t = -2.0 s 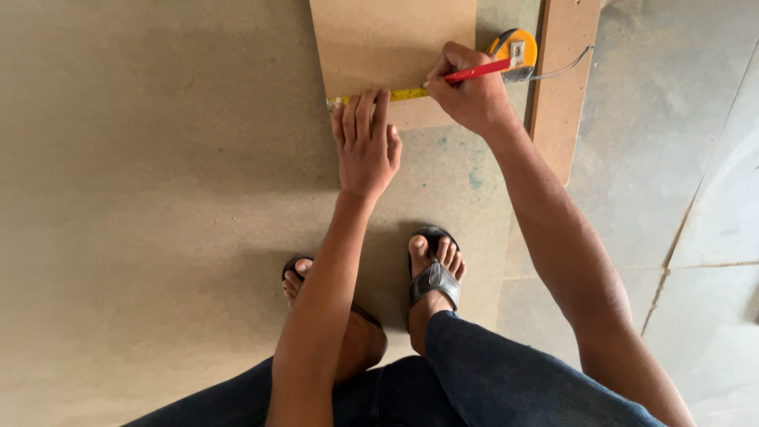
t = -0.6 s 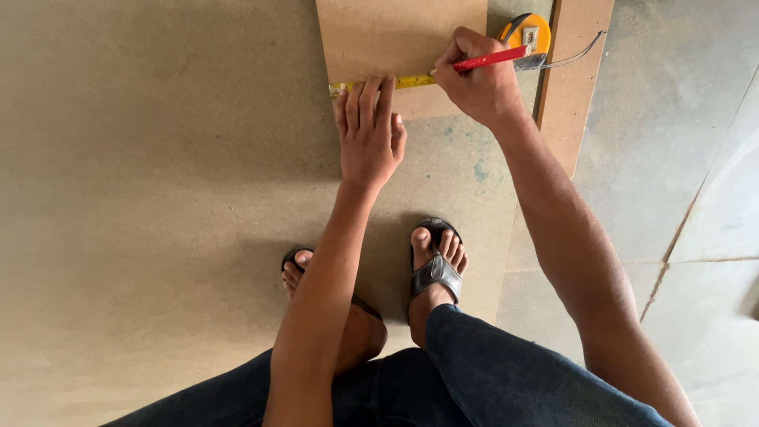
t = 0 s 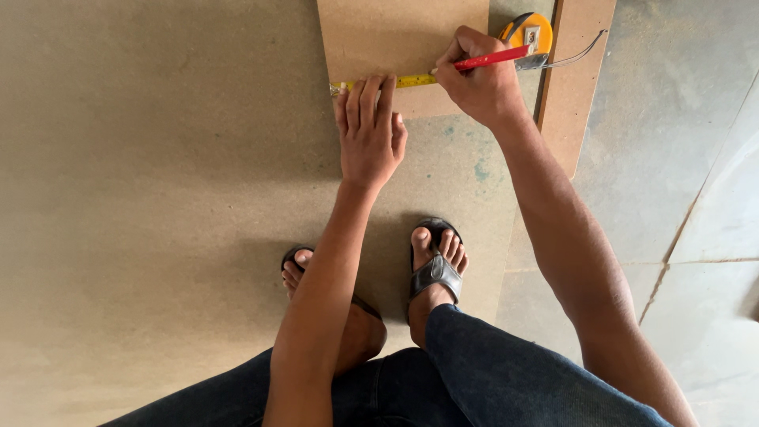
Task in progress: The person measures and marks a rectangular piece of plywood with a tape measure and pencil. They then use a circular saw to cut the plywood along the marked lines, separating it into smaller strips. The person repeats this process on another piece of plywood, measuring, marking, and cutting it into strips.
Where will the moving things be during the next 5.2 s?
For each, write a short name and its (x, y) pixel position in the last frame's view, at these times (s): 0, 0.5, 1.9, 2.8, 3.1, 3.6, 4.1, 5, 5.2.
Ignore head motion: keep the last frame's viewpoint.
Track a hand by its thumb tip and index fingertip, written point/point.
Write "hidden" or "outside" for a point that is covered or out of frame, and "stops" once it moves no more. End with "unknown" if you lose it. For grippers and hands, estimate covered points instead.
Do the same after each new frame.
yellow tape measure: (528, 39) (528, 39) (528, 39) (528, 39) (515, 36) (567, 102) outside outside outside
red pencil: (484, 59) (483, 58) (493, 49) (494, 44) (545, 48) (602, 79) outside outside outside
left hand: (397, 114)/(388, 78) (396, 113)/(388, 78) (399, 111)/(389, 74) (400, 108)/(391, 71) (390, 86)/(392, 69) (386, 56)/(394, 47) outside outside outside
right hand: (445, 63)/(453, 67) (445, 63)/(453, 65) (451, 54)/(458, 57) (454, 42)/(455, 44) (518, 29)/(520, 1) (538, 90)/(567, 58) outside outside outside

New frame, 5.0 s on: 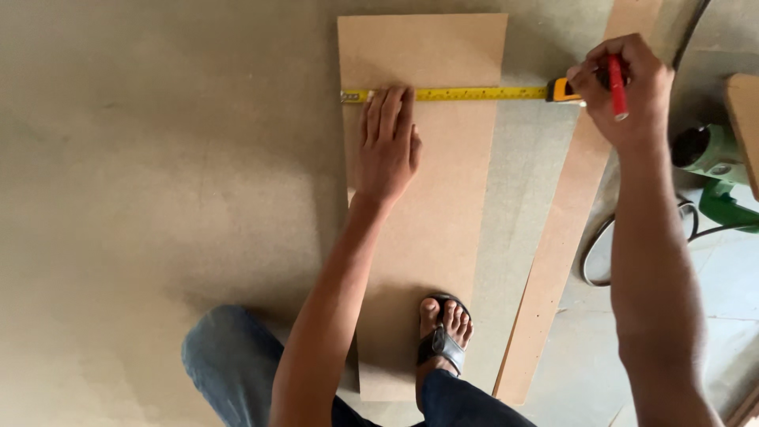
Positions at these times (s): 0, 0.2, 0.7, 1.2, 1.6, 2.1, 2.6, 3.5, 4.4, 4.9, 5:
yellow tape measure: (565, 90) (556, 85) (529, 57) (554, 41) (554, 41) (554, 41) (554, 41) (554, 41) (554, 41) (532, 53) (529, 64)
red pencil: (617, 85) (604, 73) (567, 30) (530, 72) (528, 49) (510, 54) (510, 55) (506, 53) (471, 64) (553, 80) (554, 94)
left hand: (413, 128)/(408, 89) (412, 128)/(409, 89) (417, 120)/(413, 79) (420, 121)/(420, 79) (421, 118)/(420, 78) (420, 117)/(417, 76) (420, 112)/(417, 71) (422, 107)/(419, 65) (419, 109)/(414, 65) stops
right hand: (580, 69)/(595, 64) (579, 59)/(591, 57) (561, 10)/(569, 20) (484, 61)/(478, 51) (467, 71)/(477, 71) (460, 66)/(469, 66) (462, 62)/(471, 62) (467, 55)/(474, 55) (456, 46)/(457, 45) (523, 71)/(528, 15) (523, 84)/(528, 28)

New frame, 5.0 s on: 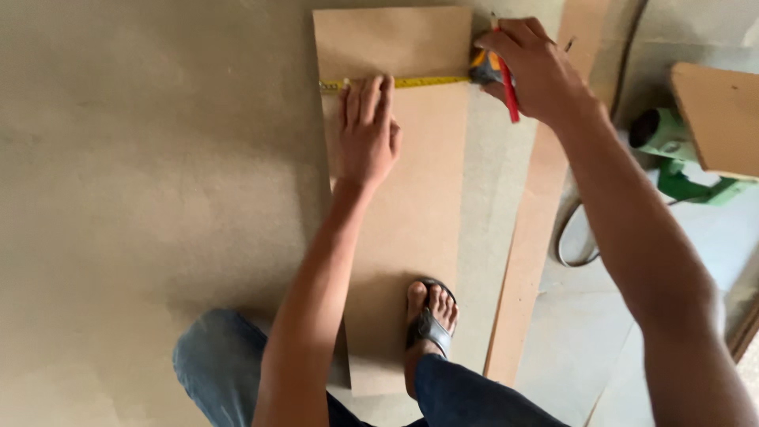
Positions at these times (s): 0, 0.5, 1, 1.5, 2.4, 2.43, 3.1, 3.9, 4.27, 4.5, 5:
yellow tape measure: (486, 66) (620, 83) (293, 274) (210, 305) stops
red pencil: (506, 77) (642, 126) (430, 231) (264, 314) stops
wide rectangular plywood board: (401, 204) (401, 204) (401, 204) (411, 140) (464, 119) (464, 120) (465, 156) (467, 114) (524, 149) stops
long narrow wooden strip: (543, 178) (543, 178) (543, 178) (543, 178) (543, 178) (543, 178) (521, 186) (559, 187) (494, 159) (475, 159) (483, 151)
left hand: (391, 119)/(385, 78) (348, 162)/(337, 127) (384, 124)/(389, 102) (391, 185)/(361, 149) (438, 184)/(415, 138) (437, 186)/(414, 140) (417, 231)/(394, 180) (416, 219)/(402, 167) (417, 198)/(407, 157) (420, 182)/(417, 148) (426, 188)/(425, 154)
right hand: (483, 93)/(484, 43) (579, 86)/(633, 38) (287, 278)/(290, 247) (453, 224)/(475, 196) (473, 203)/(516, 184) (473, 202)/(516, 184) (461, 250)/(516, 222) (474, 292)/(538, 260) (423, 283)/(479, 259) (439, 278)/(454, 262) (460, 264)/(464, 248)

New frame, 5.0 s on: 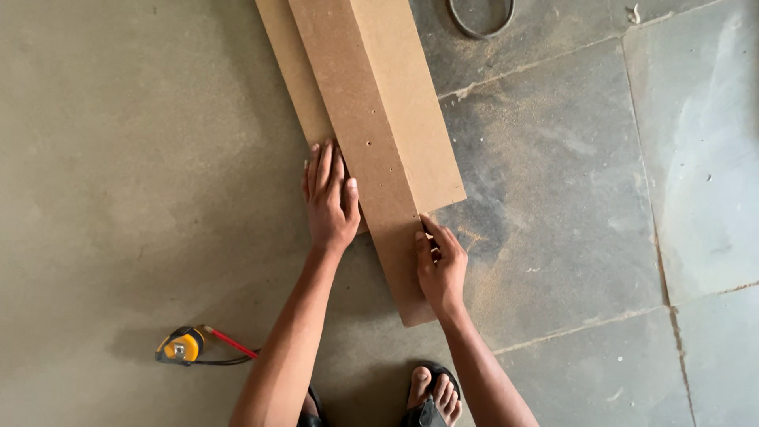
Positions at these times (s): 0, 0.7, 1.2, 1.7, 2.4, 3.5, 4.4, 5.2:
long narrow wooden strip: (359, 125) (366, 142) (367, 169) (363, 174) (355, 177) (369, 128) stops
green circular saw with wooden base: hidden hidden hidden hidden hidden outside outside (547, 74)
left hand: (350, 177)/(337, 146) (353, 175)/(340, 144) (354, 178)/(341, 147) (354, 181)/(341, 151) (354, 178)/(339, 150) (349, 15)/outside (345, 12)/outside outside
right hand: (421, 233)/(422, 215) (425, 233)/(424, 214) (425, 235)/(425, 215) (426, 236)/(426, 218) (427, 234)/(427, 216) outside outside (566, 58)/(582, 62)

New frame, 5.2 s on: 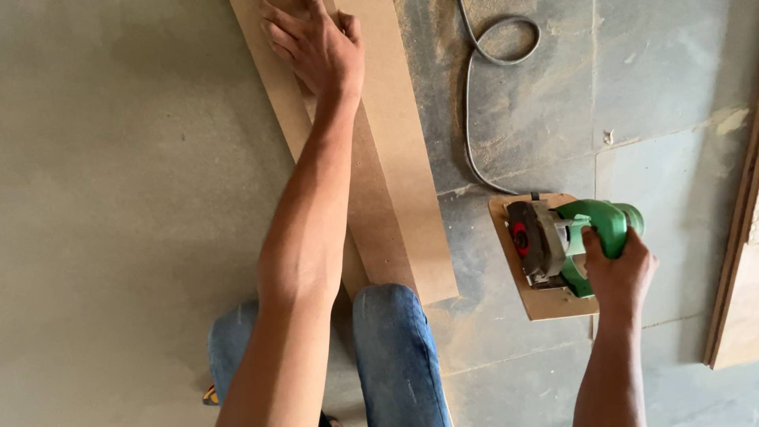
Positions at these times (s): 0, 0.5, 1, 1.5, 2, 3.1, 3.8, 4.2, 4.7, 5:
green circular saw with wooden base: (567, 247) (569, 249) (563, 248) (516, 316) (485, 324) (478, 319) (473, 293) (469, 270) (469, 254) (462, 243)
left hand: (337, 17)/outside (334, 25)/outside (383, 199)/(369, 137) (369, 230)/(353, 152) unknown
right hand: (587, 230)/(600, 232) (595, 225)/(607, 228) (582, 229)/(582, 223) (538, 357)/(533, 343) (489, 360)/(493, 360) (474, 346)/(477, 346) (469, 317)/(472, 317) (466, 296)/(472, 296) (465, 279)/(473, 284) (459, 268)/(469, 271)

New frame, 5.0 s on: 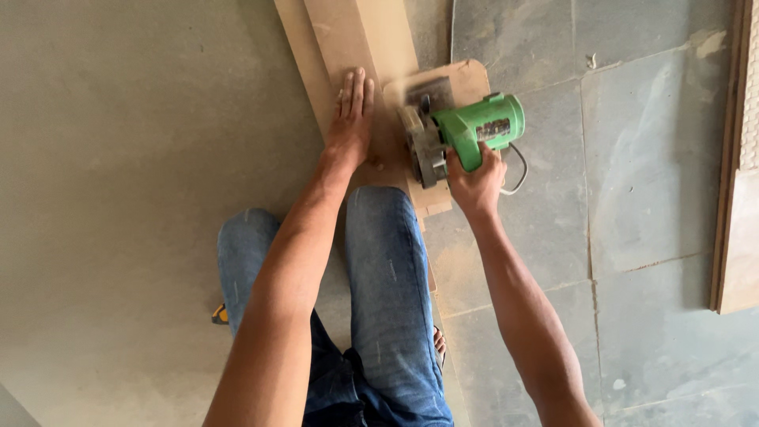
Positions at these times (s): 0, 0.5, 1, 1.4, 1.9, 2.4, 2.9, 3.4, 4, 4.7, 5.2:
green circular saw with wooden base: (454, 128) (448, 105) (446, 71) (444, 47) (430, 55) (423, 31) outside outside outside outside outside
left hand: (356, 129)/(367, 75) (381, 174)/(369, 86) (383, 169)/(372, 81) (383, 161)/(371, 74) (350, 17)/outside outside outside outside outside outside outside
right hand: (452, 148)/(463, 157) (443, 115)/(455, 128) (439, 76)/(450, 91) (435, 56)/(441, 72) (428, 76)/(440, 88) (419, 54)/(430, 73) outside outside outside/(409, 4) outside outside

